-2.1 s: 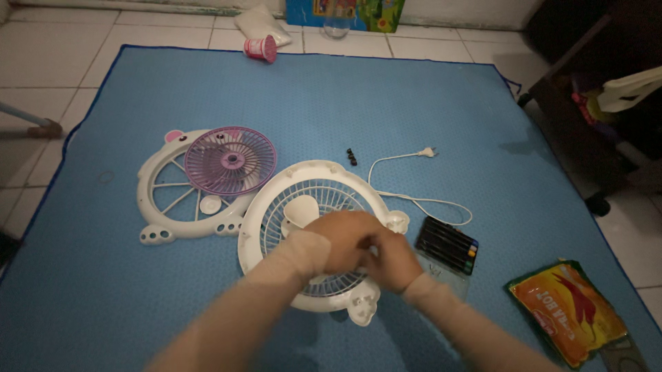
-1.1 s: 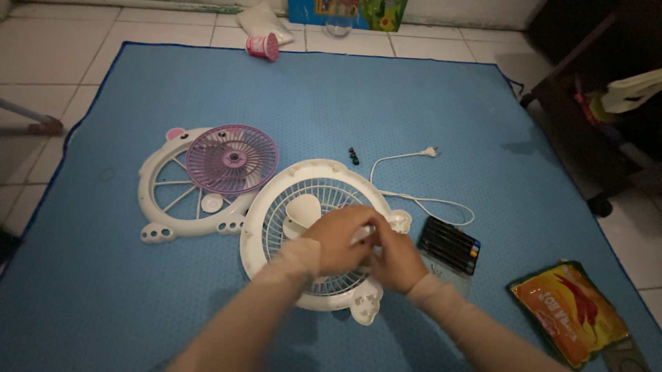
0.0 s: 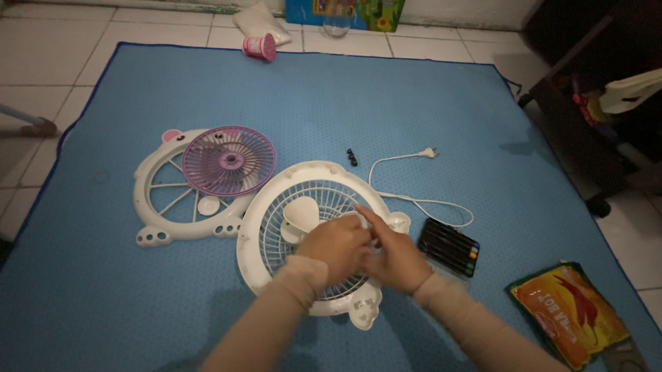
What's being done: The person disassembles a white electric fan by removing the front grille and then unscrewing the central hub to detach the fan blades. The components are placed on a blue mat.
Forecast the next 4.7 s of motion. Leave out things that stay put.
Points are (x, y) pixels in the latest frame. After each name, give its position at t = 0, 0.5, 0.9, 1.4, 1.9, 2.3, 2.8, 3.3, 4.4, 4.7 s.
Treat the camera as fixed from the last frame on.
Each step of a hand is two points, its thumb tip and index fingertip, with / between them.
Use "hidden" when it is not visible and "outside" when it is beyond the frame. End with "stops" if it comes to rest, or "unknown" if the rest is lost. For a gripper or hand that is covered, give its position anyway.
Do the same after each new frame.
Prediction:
left hand: (366, 251)/(368, 242) (359, 250)/(372, 238) (370, 258)/(358, 241) (364, 254)/(370, 245) (363, 252)/(374, 231) (369, 264)/(354, 250) (372, 257)/(360, 247) (350, 251)/(372, 245) (367, 261)/(368, 234) (364, 261)/(356, 247)
right hand: (355, 264)/(358, 204) (357, 259)/(360, 201) (357, 262)/(363, 203) (360, 260)/(357, 202) (356, 260)/(353, 206) (354, 265)/(354, 208) (355, 262)/(352, 225) (360, 257)/(348, 251) (356, 257)/(351, 245) (352, 262)/(354, 246)

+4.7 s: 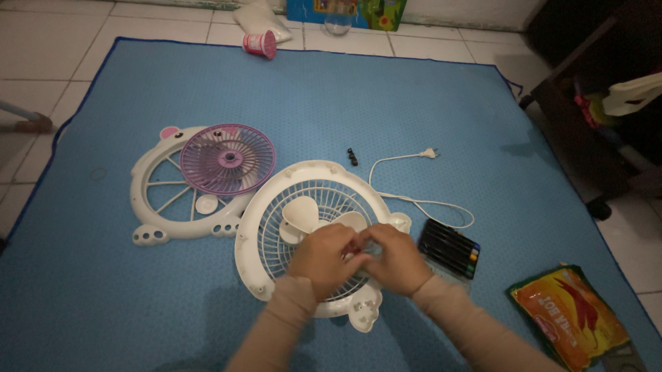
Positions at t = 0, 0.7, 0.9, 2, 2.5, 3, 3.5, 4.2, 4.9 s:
small black screwdriver with red cap: (359, 246) (362, 247) (362, 250) (340, 245) (327, 245) (325, 243) (301, 242) (318, 230) (324, 235)
left hand: (365, 261)/(357, 248) (363, 262)/(352, 251) (322, 229)/(315, 214) (303, 276)/(311, 237) (289, 262)/(308, 231) (292, 259)/(306, 231) (288, 255)/(298, 237) (309, 245)/(307, 218) (324, 234)/(321, 234)
right hand: (352, 263)/(355, 247) (354, 262)/(359, 248) (357, 261)/(350, 240) (341, 249)/(339, 238) (327, 249)/(327, 241) (329, 245)/(329, 243) (304, 255)/(308, 254) (317, 243)/(318, 222) (319, 247)/(320, 215)

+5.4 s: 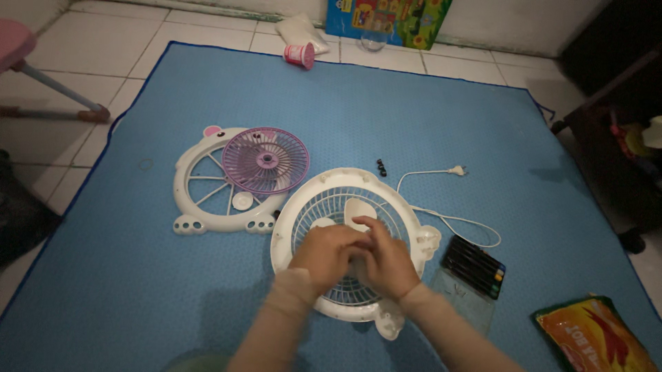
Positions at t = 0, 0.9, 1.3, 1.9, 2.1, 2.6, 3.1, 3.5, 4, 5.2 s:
left hand: (363, 253)/(370, 243) (357, 245)/(365, 233) (365, 250)/(351, 244) (369, 250)/(355, 241) (364, 250)/(364, 226) (369, 250)/(361, 241) (360, 245)/(368, 233) (372, 255)/(366, 222) (368, 252)/(361, 240) (358, 247)/(364, 234)
right hand: (358, 250)/(355, 221) (356, 255)/(355, 207) (361, 251)/(360, 213) (356, 252)/(356, 243) (357, 254)/(351, 246) (355, 257)/(355, 245) (358, 254)/(352, 238) (360, 252)/(357, 243) (352, 256)/(355, 232) (351, 252)/(355, 222)

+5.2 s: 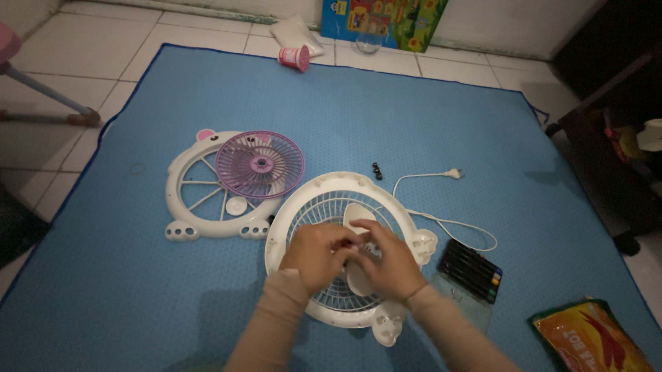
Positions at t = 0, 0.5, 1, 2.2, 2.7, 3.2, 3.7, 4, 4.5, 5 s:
small black screwdriver with red cap: (352, 248) (343, 248) (350, 246) (355, 245) (349, 250) (339, 233) (346, 241) (361, 238) (365, 233) (370, 235)
left hand: (356, 252)/(362, 238) (369, 248)/(343, 248) (355, 254)/(365, 239) (366, 251)/(354, 244) (360, 253)/(368, 242) (361, 236)/(345, 231) (358, 237)/(346, 228) (370, 235)/(365, 227) stops
right hand: (349, 257)/(353, 226) (350, 260)/(356, 252) (357, 257)/(349, 247) (355, 260)/(351, 243) (352, 255)/(344, 218) (368, 263)/(359, 259) (367, 274)/(372, 268) (373, 274)/(374, 272) (380, 263)/(369, 233) (376, 251)/(371, 233)

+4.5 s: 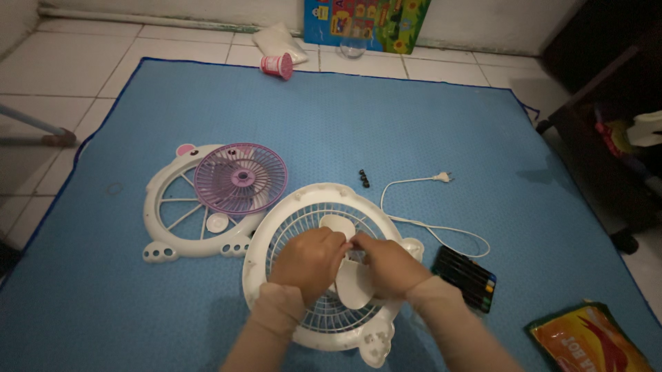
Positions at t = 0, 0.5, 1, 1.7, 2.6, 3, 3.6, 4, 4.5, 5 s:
small black screwdriver with red cap: (346, 248) (353, 249) (353, 246) (358, 246) (356, 249) (355, 247) (360, 244) (357, 239) (363, 246) (348, 245)
left hand: (349, 247)/(341, 247) (353, 247)/(347, 245) (351, 244)/(343, 241) (360, 243)/(350, 245) (350, 249)/(370, 237) (353, 249)/(356, 239) (360, 248)/(370, 233) (364, 241)/(355, 239) (357, 251)/(376, 238) (341, 244)/(338, 234)
right hand: (366, 277)/(352, 246) (361, 265)/(355, 246) (366, 267)/(358, 254) (350, 257)/(348, 244) (351, 255)/(349, 245) (350, 256)/(359, 236) (355, 249)/(356, 217) (357, 250)/(360, 241) (356, 249)/(352, 240) (342, 258)/(351, 249)

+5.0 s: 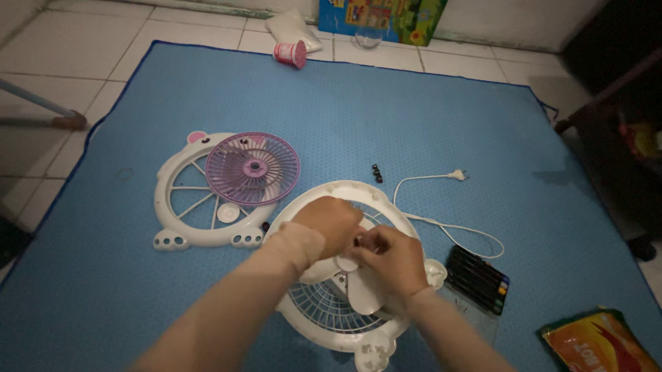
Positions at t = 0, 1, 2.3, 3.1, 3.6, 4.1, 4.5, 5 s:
small black screwdriver with red cap: (359, 240) (382, 248) (370, 238) (366, 238) (364, 237) (375, 241) (363, 236) (375, 240)
left hand: (351, 238)/(348, 228) (374, 246)/(375, 244) (359, 238)/(373, 233) (359, 243)/(378, 242) (374, 247)/(380, 223) (377, 239)/(370, 234) (369, 250)/(373, 241) (380, 235)/(360, 240)
right hand: (352, 253)/(362, 244) (365, 251)/(368, 233) (370, 244)/(364, 231) (363, 246)/(360, 213) (366, 245)/(364, 211) (360, 246)/(362, 215) (364, 246)/(360, 207) (363, 246)/(366, 238)

